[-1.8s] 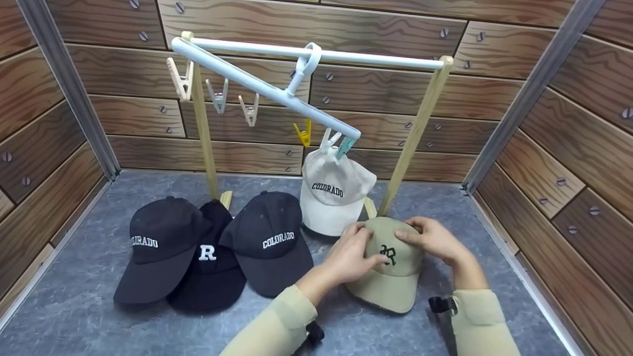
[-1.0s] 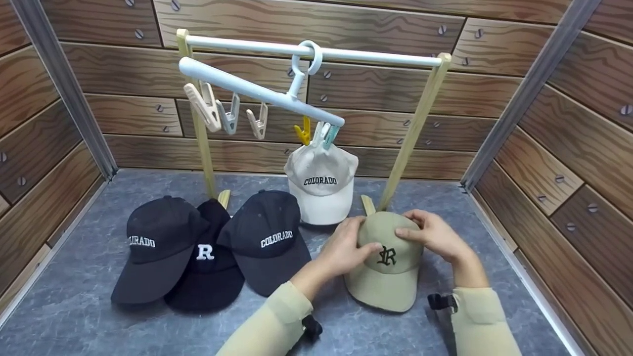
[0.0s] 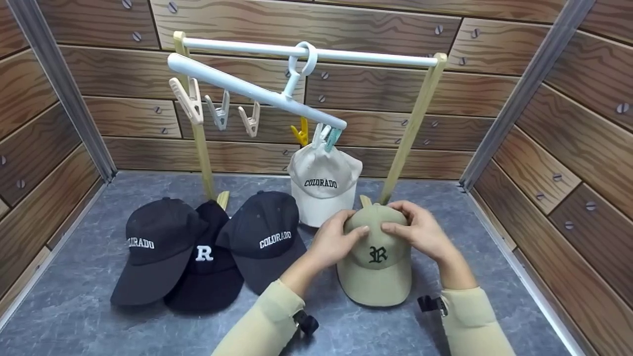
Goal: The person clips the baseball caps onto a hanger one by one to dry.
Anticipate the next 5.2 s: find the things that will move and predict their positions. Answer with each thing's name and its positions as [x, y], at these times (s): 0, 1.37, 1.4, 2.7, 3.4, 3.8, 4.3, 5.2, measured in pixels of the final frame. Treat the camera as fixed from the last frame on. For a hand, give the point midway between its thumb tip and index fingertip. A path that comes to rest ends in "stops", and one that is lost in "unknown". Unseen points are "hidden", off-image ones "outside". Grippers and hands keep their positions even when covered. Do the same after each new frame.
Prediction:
khaki baseball cap with black letter: [376, 256] [353, 251] [354, 251] [337, 227] [324, 217] [318, 214] [314, 209] [303, 203]
left hand: [371, 223] [356, 217] [356, 217] [342, 192] [328, 181] [320, 177] [315, 171] [306, 164]
right hand: [390, 221] [374, 219] [374, 218] [359, 195] [344, 184] [338, 181] [332, 173] [325, 167]

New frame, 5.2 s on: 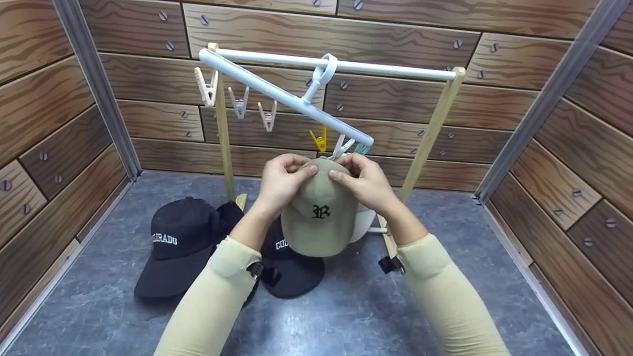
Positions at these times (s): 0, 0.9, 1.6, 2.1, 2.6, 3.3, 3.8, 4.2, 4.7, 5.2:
light blue hanger with clips: [296, 104] [296, 104] [295, 104] [296, 105] [297, 106] [298, 107] [299, 108] [307, 109] [310, 107] [312, 107]
right hand: [342, 174] [346, 166] [349, 153] [344, 148] stops

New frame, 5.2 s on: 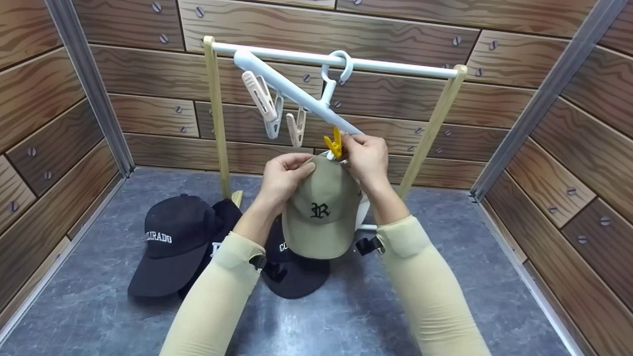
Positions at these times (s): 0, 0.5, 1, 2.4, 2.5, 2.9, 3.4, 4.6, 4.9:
khaki baseball cap with black letter: [320, 208] [323, 205] [326, 202] [339, 199] [339, 199] [339, 199] [338, 198] stops
left hand: [325, 166] [326, 163] [328, 161] [332, 173] [330, 175] [323, 182] [316, 191] [290, 201] [287, 201]
right hand: [348, 145] [348, 146] [349, 147] [351, 153] [351, 155] [351, 162] [362, 172] [358, 193] [355, 195]

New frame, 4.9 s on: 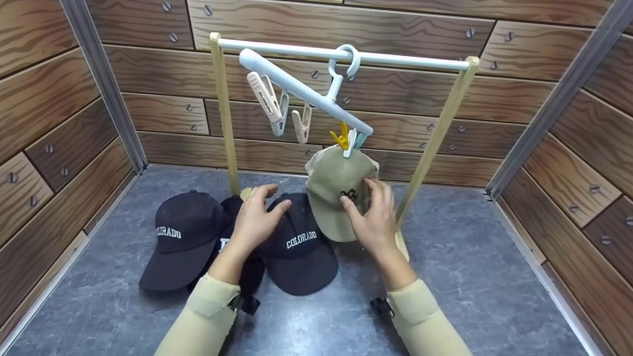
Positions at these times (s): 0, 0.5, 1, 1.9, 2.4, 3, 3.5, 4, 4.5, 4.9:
left hand: [295, 198] [288, 195] [283, 193] [281, 192] [280, 200] [282, 206] [286, 215] stops
right hand: [363, 192] [359, 194] [349, 198] [318, 210] [306, 206] [303, 204] [302, 201] [302, 201] [302, 203] [307, 204]

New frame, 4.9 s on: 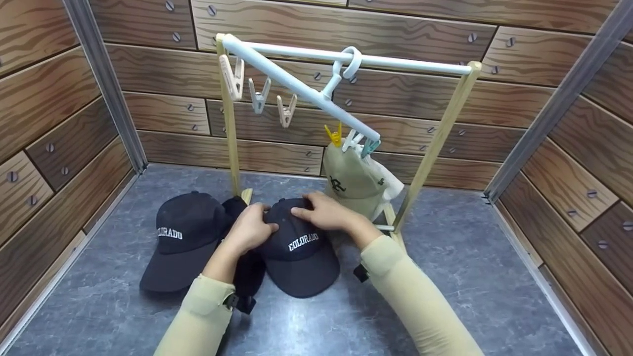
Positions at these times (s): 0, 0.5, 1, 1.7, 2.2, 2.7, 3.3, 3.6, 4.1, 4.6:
dark navy Colorado cap: [299, 246] [299, 247] [300, 248] [302, 248] [303, 246] [305, 243] [309, 237] [311, 234] [316, 228] [318, 220]
left hand: [284, 219] [286, 220] [289, 222] [292, 223] [295, 219] [297, 215] [300, 207] [304, 202] [311, 194] [314, 187]
right hand: [307, 205] [310, 208] [318, 208] [322, 211] [325, 211] [329, 209] [332, 203] [335, 200] [339, 193] [341, 187]

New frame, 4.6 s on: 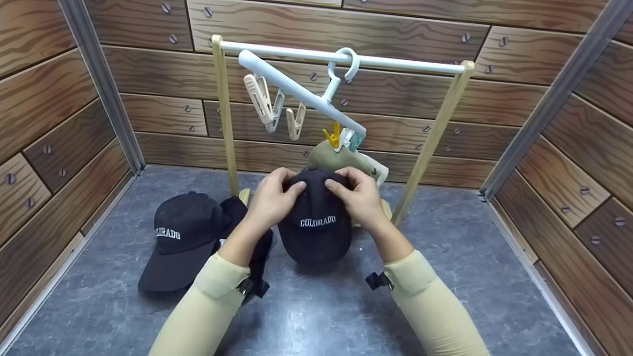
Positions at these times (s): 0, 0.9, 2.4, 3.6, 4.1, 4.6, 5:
dark navy Colorado cap: [315, 219] [317, 207] [317, 199] [313, 200] stops
left hand: [311, 186] [316, 172] [324, 160] [321, 162] stops
right hand: [338, 186] [340, 175] [345, 163] [335, 143] stops

